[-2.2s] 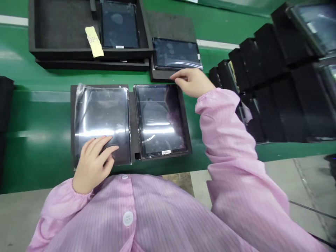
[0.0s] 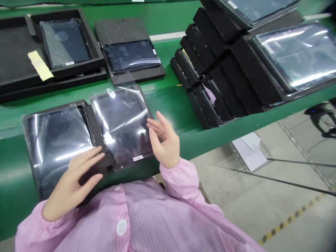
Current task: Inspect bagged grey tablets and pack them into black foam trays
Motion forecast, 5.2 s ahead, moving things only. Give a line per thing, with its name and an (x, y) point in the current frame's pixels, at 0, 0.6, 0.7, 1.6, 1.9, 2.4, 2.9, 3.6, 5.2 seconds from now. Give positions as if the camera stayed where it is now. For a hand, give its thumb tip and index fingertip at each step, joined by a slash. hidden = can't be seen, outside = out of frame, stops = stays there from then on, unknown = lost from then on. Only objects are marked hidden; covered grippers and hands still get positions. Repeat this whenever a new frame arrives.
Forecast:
bagged grey tablet: (125, 127) (127, 126) (128, 125) (103, 139) (78, 151) (66, 137) (34, 146) (31, 164) (50, 121)
bagged grey tablet: (62, 150) (69, 148) (69, 149) (53, 161) (67, 149) (35, 118) (5, 150) (1, 185) (45, 120)
left hand: (98, 171)/(102, 154) (58, 162)/(44, 157) (60, 160)/(44, 156) (46, 159)/(57, 150) (40, 152)/(54, 144) (1, 171)/(25, 150) unknown
right hand: (150, 133)/(152, 114) (139, 129)/(146, 121) (136, 128)/(147, 118) (111, 136)/(118, 119) (84, 142)/(95, 129) (58, 140)/(78, 132) (25, 191)/(11, 150) unknown

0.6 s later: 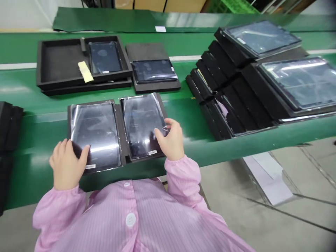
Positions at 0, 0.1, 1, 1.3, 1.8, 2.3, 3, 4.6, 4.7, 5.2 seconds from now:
bagged grey tablet: (144, 126) (145, 125) (125, 133) (105, 139) (107, 121) (97, 119) (100, 127) (97, 108) (99, 107) (97, 103)
bagged grey tablet: (96, 137) (96, 137) (87, 142) (100, 134) (100, 101) (98, 113) (102, 127) (101, 105) (102, 104) (101, 99)
left hand: (87, 145)/(75, 140) (88, 144)/(75, 139) (83, 138)/(89, 135) (84, 131)/(88, 129) (76, 131)/(77, 126) outside/(56, 71) (24, 36)/(89, 75) (55, 34)/(78, 49) (55, 32)/(82, 51) (48, 24)/(84, 50)
right hand: (156, 129)/(163, 123) (153, 128)/(164, 121) (137, 128)/(140, 118) (115, 130)/(121, 123) (111, 119)/(119, 117) (88, 147)/(93, 115) (107, 136)/(92, 110) (106, 155)/(93, 119) (109, 152)/(92, 118) (117, 146)/(94, 118)

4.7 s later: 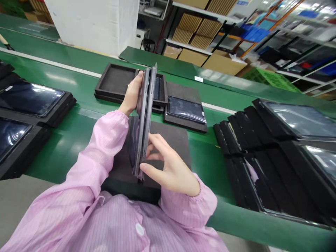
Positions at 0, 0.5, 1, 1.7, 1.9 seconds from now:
bagged grey tablet: (141, 123) (142, 120) (146, 124) (152, 140) (150, 137)
bagged grey tablet: (148, 123) (151, 120) (156, 125) (163, 141) (160, 138)
left hand: (141, 69)/(148, 82) (143, 66)/(151, 83) (148, 71)/(151, 88) (163, 77)/(168, 92) (160, 76)/(165, 91)
right hand: (141, 164)/(139, 131) (149, 163)/(141, 132) (148, 160)/(146, 129) (148, 160)/(148, 133) (141, 154)/(147, 135)

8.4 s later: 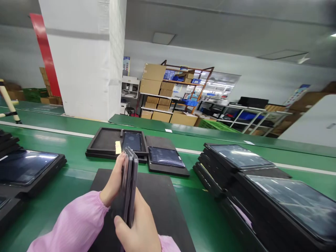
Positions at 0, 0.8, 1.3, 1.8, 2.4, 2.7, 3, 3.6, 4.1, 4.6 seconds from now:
bagged grey tablet: (126, 193) (137, 195) (140, 202) (143, 207) (148, 216) (154, 223) (152, 216) (148, 201) (140, 196) (134, 193)
bagged grey tablet: (133, 193) (144, 196) (147, 203) (152, 208) (157, 217) (164, 224) (164, 217) (164, 204) (151, 198) (140, 192)
left hand: (125, 153)/(130, 152) (132, 163)/(140, 149) (134, 177)/(143, 157) (137, 192)/(149, 165) (140, 192)/(155, 170) (163, 171)/(166, 146) (197, 215)/(206, 208) unknown
right hand: (121, 221)/(120, 175) (156, 217)/(140, 169) (141, 237)/(139, 178) (135, 241)/(140, 180) (140, 251)/(140, 178) (141, 234)/(145, 176) unknown

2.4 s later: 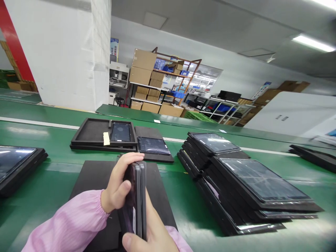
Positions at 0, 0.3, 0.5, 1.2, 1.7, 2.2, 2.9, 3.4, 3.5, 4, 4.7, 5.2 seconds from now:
bagged grey tablet: (134, 203) (141, 208) (139, 202) (135, 189) (128, 185) (122, 182) (124, 176) (128, 175) (131, 176) (139, 186) (142, 199) (112, 190)
bagged grey tablet: (143, 203) (150, 207) (150, 201) (151, 189) (139, 185) (129, 181) (130, 176) (134, 175) (137, 177) (148, 188) (151, 202) (118, 189)
left hand: (126, 182)/(142, 159) (150, 160)/(154, 135) (182, 201)/(189, 193) unknown
right hand: (126, 236)/(128, 168) (128, 220)/(133, 166) unknown

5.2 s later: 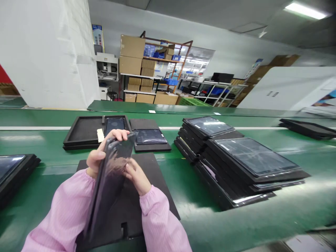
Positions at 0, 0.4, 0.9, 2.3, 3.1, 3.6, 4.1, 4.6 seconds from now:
bagged grey tablet: (105, 188) (112, 161) (114, 165) (114, 167) (99, 162) (104, 165) (107, 164) (104, 167)
bagged grey tablet: (112, 185) (108, 166) (109, 169) (109, 170) (144, 167) (140, 179) stops
left hand: (106, 154)/(119, 139) (90, 176)/(99, 163) (99, 187)/(102, 171) (100, 186)/(101, 174) (87, 174)/(87, 170) (87, 193)/(90, 179) (88, 194)/(93, 180) (86, 194)/(91, 177)
right hand: (124, 163)/(122, 155) (120, 161)/(122, 160) (130, 175)/(132, 175) (117, 186)/(122, 176) (157, 189)/(154, 174) (132, 174)/(133, 168) (80, 196)/(75, 205) (113, 177)/(114, 179)

